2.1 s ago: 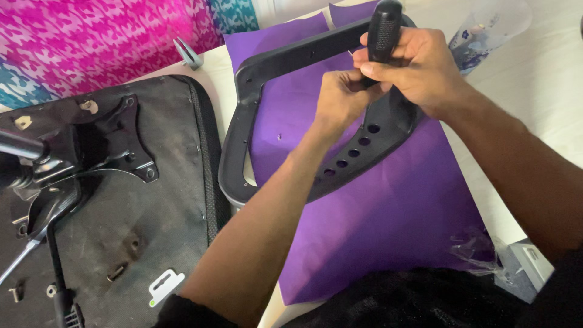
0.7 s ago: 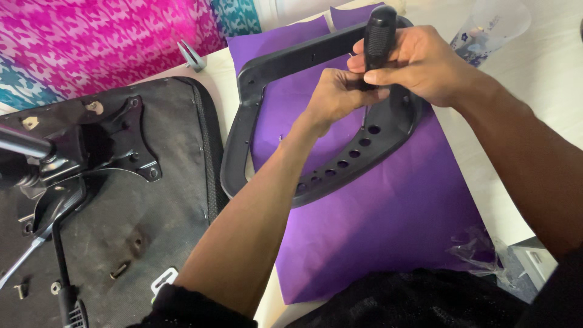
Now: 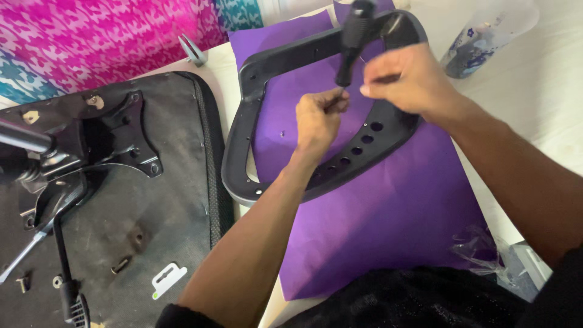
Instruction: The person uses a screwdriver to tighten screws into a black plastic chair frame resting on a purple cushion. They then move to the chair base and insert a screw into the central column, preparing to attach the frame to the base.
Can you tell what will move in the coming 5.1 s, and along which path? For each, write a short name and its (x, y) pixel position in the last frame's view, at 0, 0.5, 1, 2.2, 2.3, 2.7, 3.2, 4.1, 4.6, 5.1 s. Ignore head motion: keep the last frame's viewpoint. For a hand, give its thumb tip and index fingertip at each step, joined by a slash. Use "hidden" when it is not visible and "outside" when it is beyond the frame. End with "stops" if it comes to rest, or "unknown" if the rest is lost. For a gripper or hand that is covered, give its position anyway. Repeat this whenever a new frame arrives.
black-handled screwdriver: (347, 66) (321, 78) (317, 77) (310, 78) (297, 75) (278, 73) (273, 91) (235, 110) (239, 103) (233, 107)
small silver screw: (366, 125) (360, 126) hidden (337, 106) hidden hidden hidden (326, 119) stops
left hand: (341, 101)/(345, 93) (328, 113)/(330, 107) (328, 114)/(330, 107) (320, 111)/(321, 103) (311, 109)/(313, 105) (296, 109)/(297, 103) (268, 139)/(269, 127) (244, 153)/(247, 145) (247, 149)/(248, 135) (244, 143)/(247, 130)
right hand: (363, 92)/(365, 82) (361, 125)/(365, 121) (363, 125)/(363, 120) (341, 111)/(338, 98) (337, 106)/(338, 96) (317, 108)/(317, 93) (271, 100)/(272, 89) (225, 124)/(222, 108) (229, 121)/(225, 94) (219, 130)/(221, 114)

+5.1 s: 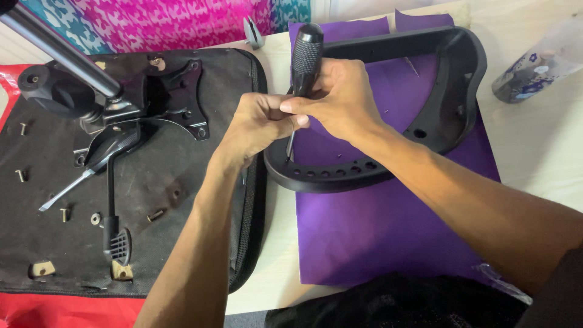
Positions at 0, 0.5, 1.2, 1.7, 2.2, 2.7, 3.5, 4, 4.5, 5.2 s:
left hand: (302, 122)/(306, 111) (310, 120)/(311, 113) (304, 114)/(306, 109) (310, 120)/(313, 116) (314, 116)/(314, 117) (303, 116)/(302, 109) (304, 122)/(303, 116) (304, 122)/(308, 115) (302, 120)/(304, 116) (309, 116)/(310, 114)
right hand: (287, 105)/(292, 90) (294, 107)/(293, 84) (284, 98)/(291, 68) (295, 101)/(287, 73) (291, 93)/(292, 68) (286, 89)/(289, 72) (280, 94)/(281, 71) (282, 98)/(281, 82) (278, 98)/(285, 84) (288, 98)/(284, 73)

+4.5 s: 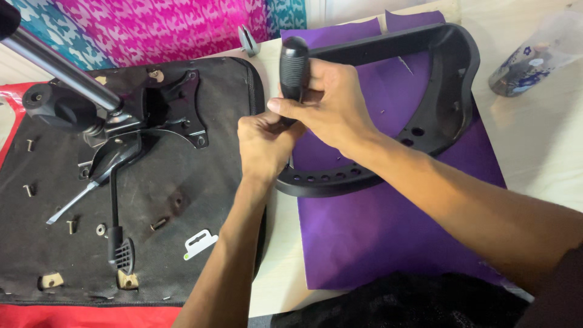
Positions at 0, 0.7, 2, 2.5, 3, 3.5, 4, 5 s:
left hand: (300, 124)/(303, 120) (307, 120)/(308, 117) (310, 129)/(311, 122) (308, 120)/(306, 115) (304, 135)/(307, 123) (309, 120)/(306, 120) (311, 131)/(308, 130) (303, 124)/(306, 118)
right hand: (276, 104)/(283, 89) (286, 103)/(282, 79) (287, 104)/(280, 74) (288, 101)/(294, 86) (290, 114)/(275, 81) (280, 99)/(287, 82) (295, 113)/(281, 78) (279, 105)/(277, 81)

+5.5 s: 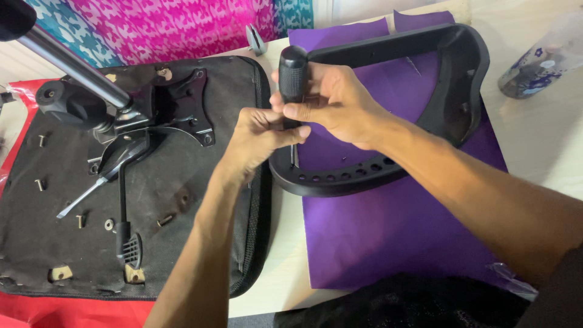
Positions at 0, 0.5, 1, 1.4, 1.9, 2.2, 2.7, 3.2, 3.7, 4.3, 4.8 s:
black-handled screwdriver: (291, 97) (286, 91) (300, 93) (294, 93) (298, 91) (301, 94) (300, 96) (303, 91) (299, 90) (305, 91) (307, 95)
left hand: (305, 132)/(307, 126) (299, 119)/(300, 118) (308, 123)/(306, 121) (307, 130)/(309, 124) (308, 118)/(306, 121) (312, 145)/(305, 126) (286, 113)/(288, 132) (316, 142)/(304, 132) (303, 112)/(300, 125) (317, 145)/(307, 125) (308, 115)/(302, 120)
right hand: (286, 110)/(275, 81) (266, 141)/(280, 59) (264, 100)/(286, 87) (261, 91)/(275, 97) (257, 89)/(281, 84) (260, 99)/(284, 114) (262, 110)/(296, 80) (266, 85)/(284, 110) (267, 91)/(289, 79) (263, 94)/(293, 108) (267, 105)/(296, 76)

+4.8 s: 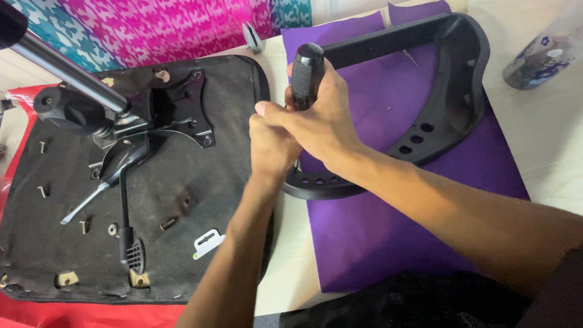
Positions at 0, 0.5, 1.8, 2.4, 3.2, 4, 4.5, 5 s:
black-handled screwdriver: (303, 95) (300, 91) (307, 97) (301, 94) (296, 99) (300, 98) (293, 94) (297, 105)
left hand: (305, 114)/(300, 119) (315, 143)/(310, 130) (302, 112)/(301, 123) (320, 140)/(307, 134) (312, 149)/(300, 142) (317, 142)/(309, 129) (303, 118)/(299, 117) (315, 149)/(309, 139)
right hand: (261, 107)/(291, 76) (265, 106)/(285, 101) (265, 109)/(293, 78) (261, 117)/(289, 106) (259, 127)/(286, 115) (257, 118)/(282, 108) (258, 115)/(276, 71) (258, 134)/(285, 122)

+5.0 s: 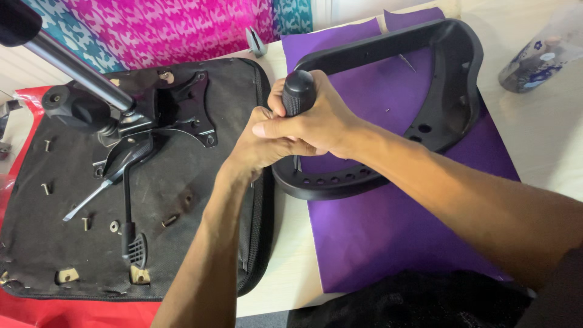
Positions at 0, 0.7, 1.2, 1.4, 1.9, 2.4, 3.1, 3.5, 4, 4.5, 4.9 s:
black-handled screwdriver: (298, 106) (304, 99) (303, 97) (309, 95) (313, 92) (308, 94) (302, 98) (314, 98) (300, 98) (307, 96) (298, 102)
left hand: (315, 149)/(309, 140) (318, 134)/(311, 120) (318, 136)/(315, 125) (304, 114)/(304, 105) (322, 144)/(309, 135) (304, 114)/(300, 118) (319, 142)/(311, 133) (323, 128)/(314, 124) (320, 140)/(299, 134) (314, 123)/(304, 126) (317, 148)/(308, 139)
right hand: (259, 133)/(286, 122) (263, 115)/(288, 101) (267, 121)/(286, 111) (269, 106)/(295, 68) (275, 110)/(299, 99) (268, 115)/(292, 80) (266, 123)/(285, 111) (273, 110)/(298, 104) (264, 123)/(287, 113) (265, 112)/(291, 99) (262, 130)/(287, 118)

